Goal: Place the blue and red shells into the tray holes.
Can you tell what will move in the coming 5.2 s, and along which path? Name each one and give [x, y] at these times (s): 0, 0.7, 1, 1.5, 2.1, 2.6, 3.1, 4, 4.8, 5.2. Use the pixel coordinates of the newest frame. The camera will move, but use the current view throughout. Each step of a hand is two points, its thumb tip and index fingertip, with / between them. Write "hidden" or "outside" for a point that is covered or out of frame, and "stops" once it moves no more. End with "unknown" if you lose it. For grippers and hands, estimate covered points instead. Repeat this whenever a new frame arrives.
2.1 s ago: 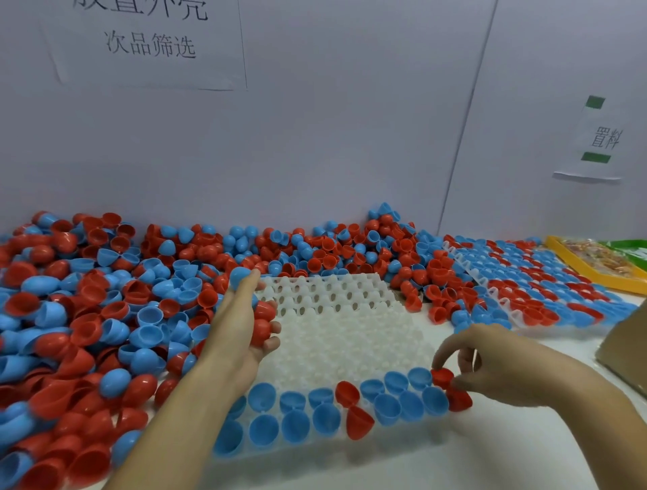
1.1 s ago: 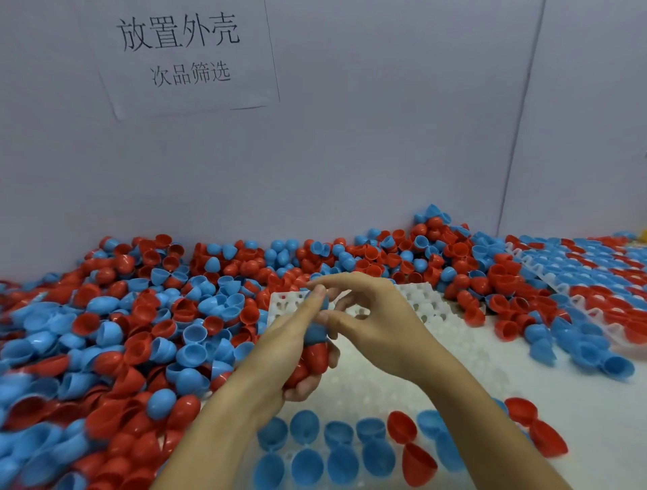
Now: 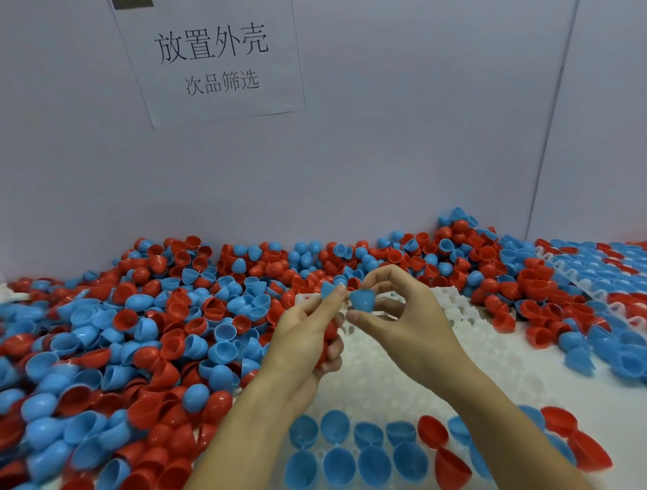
blue hinged shell: [350, 296] [268, 316] [306, 326] [304, 398] stops
red hinged shell: [330, 331] [284, 324] [269, 321] [266, 310] [314, 312] [321, 302] [324, 326] [330, 392] stops
red hinged shell: [322, 353] [276, 346] [261, 344] hidden hidden hidden hidden [282, 323] [315, 327] [353, 371]
right hand: [343, 313]/[356, 290] [272, 313]/[264, 302] [305, 317]/[307, 320] [303, 388]/[301, 375] [322, 299]/[309, 281] [335, 299]/[338, 306] [323, 325]/[316, 314] [318, 322]/[315, 330] [321, 324]/[314, 309] [352, 368]/[346, 361]

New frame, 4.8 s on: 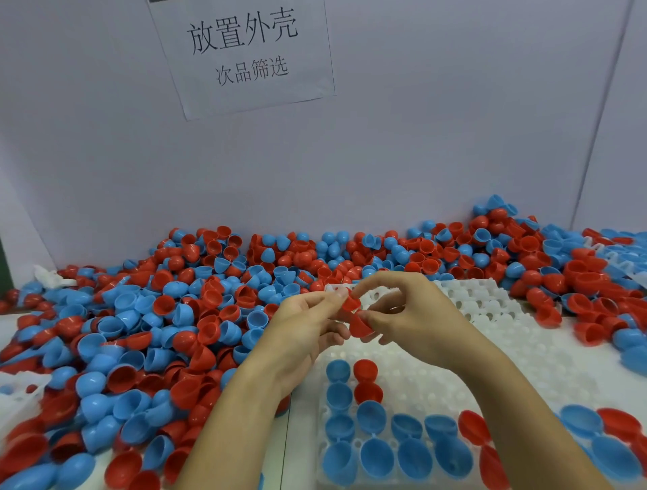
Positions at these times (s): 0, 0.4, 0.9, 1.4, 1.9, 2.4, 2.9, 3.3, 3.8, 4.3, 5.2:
red hinged shell: [355, 314] [395, 361] [393, 384] stops
handful of red and blue shells: hidden hidden hidden hidden [229, 285] [235, 277] [215, 252] [306, 295] [273, 299] [257, 295] [282, 300]
blue hinged shell: hidden hidden hidden hidden hidden hidden hidden [325, 329] [291, 335] [312, 304] [323, 293]
left hand: [346, 288]/[358, 302] [318, 286]/[323, 297] [269, 299]/[266, 286] [278, 293]/[245, 258] [268, 301]/[243, 280] [247, 286]/[234, 271] [218, 228]/[204, 232] [303, 268]/[321, 272] [259, 271]/[265, 271] [253, 266]/[249, 267] [260, 278]/[286, 277]
right hand: [356, 313]/[349, 297] [387, 359]/[382, 351] [386, 377]/[381, 367] [384, 307]/[376, 312] [380, 309]/[371, 313] [379, 308]/[370, 315] [374, 308]/[364, 312] [335, 308]/[332, 278] [291, 329]/[294, 328] [313, 318]/[314, 321] [314, 316]/[323, 283]

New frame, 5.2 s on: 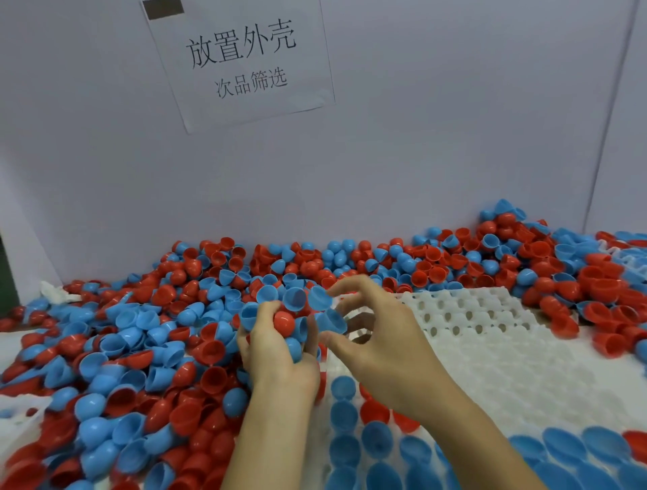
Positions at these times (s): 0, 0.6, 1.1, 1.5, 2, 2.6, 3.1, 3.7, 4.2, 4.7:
handful of red and blue shells: [284, 316] [308, 311] [318, 307] [323, 308] [340, 314] [342, 315] [321, 313] [345, 318] [344, 319] [331, 317]
blue hinged shell: [326, 310] [339, 330] [442, 394] [433, 404] stops
blue half shell: hidden [338, 295] [338, 289] [343, 292] [367, 297] [402, 297] [500, 277] hidden hidden hidden
red hinged shell: hidden hidden hidden hidden hidden [368, 305] [342, 302] [370, 309] [386, 335] [417, 337]
blue half shell: hidden hidden [287, 290] [293, 291] [319, 286] [320, 287] [294, 294] [324, 292] [321, 288] [305, 290]
blue hinged shell: hidden hidden [301, 278] [308, 280] [335, 278] [336, 280] [308, 285] [340, 287] [337, 283] [321, 283]
left hand: [261, 294]/[288, 291] [320, 291]/[297, 283] [319, 280]/[300, 275] [325, 280]/[307, 275] [351, 285]/[334, 274] [354, 288]/[341, 284] [327, 287]/[311, 282] [358, 292]/[345, 286] [358, 290]/[346, 286] [341, 290]/[329, 286]
right hand: [318, 333]/[326, 299] [335, 328]/[334, 321] [426, 386]/[432, 384] [422, 402]/[421, 394] [368, 293]/[367, 280] [394, 289]/[390, 294] [473, 293]/[490, 275] [385, 288]/[372, 290] [388, 327]/[374, 319] [421, 341]/[406, 333]

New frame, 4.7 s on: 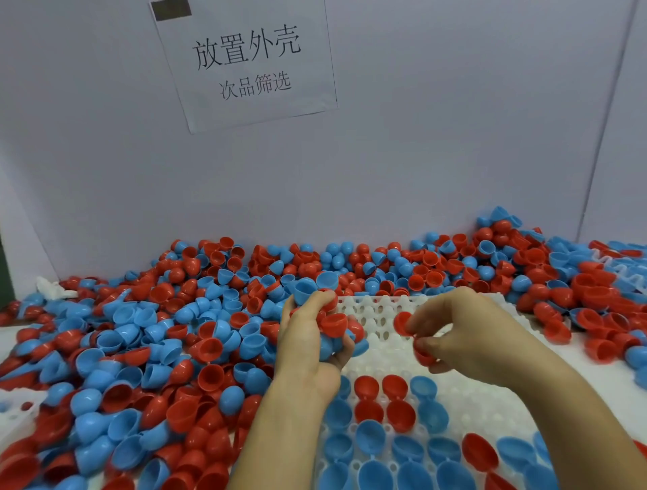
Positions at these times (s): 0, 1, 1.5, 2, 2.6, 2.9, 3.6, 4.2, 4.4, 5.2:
handful of red and blue shells: [330, 317] [324, 315] [325, 316] [329, 316] [373, 339] [360, 332] [364, 337] [358, 330] [361, 332] [355, 322]
red hinged shell: [414, 338] [458, 404] stops
blue half shell: [304, 290] [298, 289] [300, 289] [305, 290] [375, 289] [376, 282] [369, 287] [388, 285] [387, 286] [395, 279]
blue hinged shell: [320, 284] [315, 282] [316, 282] [321, 283] [392, 287] [391, 290] [382, 294] [375, 285] [376, 286] [370, 281]
left hand: [340, 291]/[328, 287] [335, 289]/[326, 284] [337, 289]/[329, 286] [341, 290]/[331, 287] [395, 311]/[382, 277] [376, 299]/[369, 277] [382, 298]/[375, 279] [378, 286]/[376, 282] [388, 293]/[379, 283] [358, 276]/[378, 288]
right hand: [417, 343]/[403, 335] [458, 394]/[444, 392] [454, 404]/[443, 390] [456, 396]/[447, 385] [396, 273]/[394, 277] [395, 280]/[402, 284] [377, 275]/[371, 295] [395, 284]/[393, 272] [392, 286]/[388, 272] [385, 273]/[373, 285]

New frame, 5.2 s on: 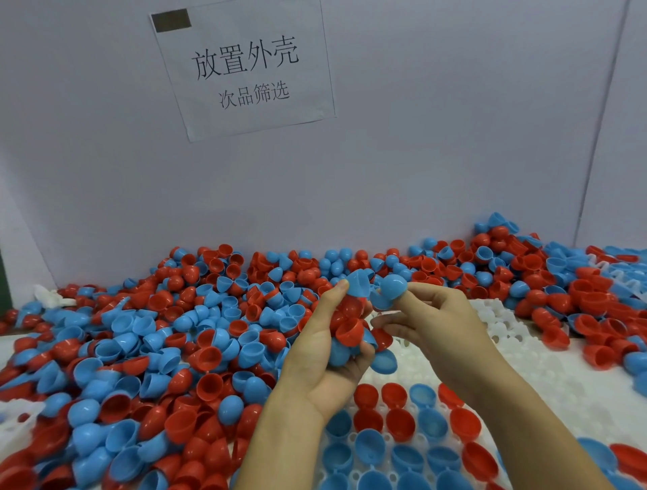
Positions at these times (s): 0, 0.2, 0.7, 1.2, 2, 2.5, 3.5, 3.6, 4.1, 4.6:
handful of red and blue shells: [354, 330] [352, 331] [342, 328] [337, 329] [341, 332] [355, 341] [361, 344] [362, 345] [361, 343] [360, 339]
blue half shell: [393, 287] [400, 281] [428, 302] [443, 296] [271, 257] hidden hidden hidden hidden hidden
blue hinged shell: [368, 289] [368, 288] [352, 291] [341, 293] [344, 296] [367, 303] [464, 351] [485, 377] [489, 415] [488, 418]
left hand: [356, 285]/[376, 296] [356, 283]/[375, 298] [343, 281]/[353, 296] [337, 283]/[348, 301] [342, 286]/[351, 302] [365, 289]/[378, 306] [380, 302]/[376, 300] [381, 301]/[379, 301] [376, 298]/[376, 299] [371, 294]/[372, 300]
right hand: [383, 281]/[371, 293] [393, 273]/[375, 284] [428, 304]/[425, 289] [438, 289]/[440, 289] [399, 300]/[418, 231] [378, 305]/[370, 297] [453, 344]/[459, 346] [470, 372]/[479, 370] [482, 416]/[474, 397] [458, 357]/[456, 360]

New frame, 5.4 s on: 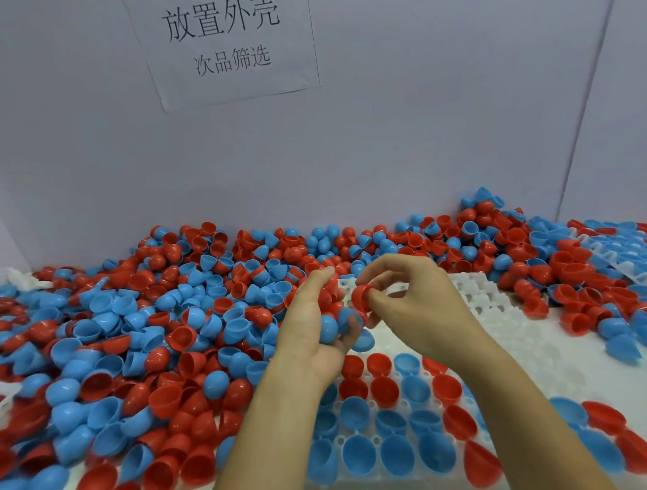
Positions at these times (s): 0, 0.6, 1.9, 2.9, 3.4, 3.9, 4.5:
handful of red and blue shells: [337, 317] [329, 315] [316, 310] [317, 310] [319, 312] [324, 311] [349, 315]
red half shell: [363, 298] [430, 275] [367, 309] [373, 312] [375, 275] hidden hidden
left hand: [342, 264]/[346, 274] [332, 266]/[334, 274] [315, 258]/[322, 270] [316, 258]/[322, 269] [318, 260]/[325, 270] [322, 260]/[330, 272] [346, 252]/[381, 275]
right hand: [364, 291]/[356, 287] [425, 276]/[424, 270] [388, 323]/[346, 296] [364, 312]/[362, 300] [347, 293]/[366, 216] [374, 278]/[365, 234] [346, 274]/[346, 258]

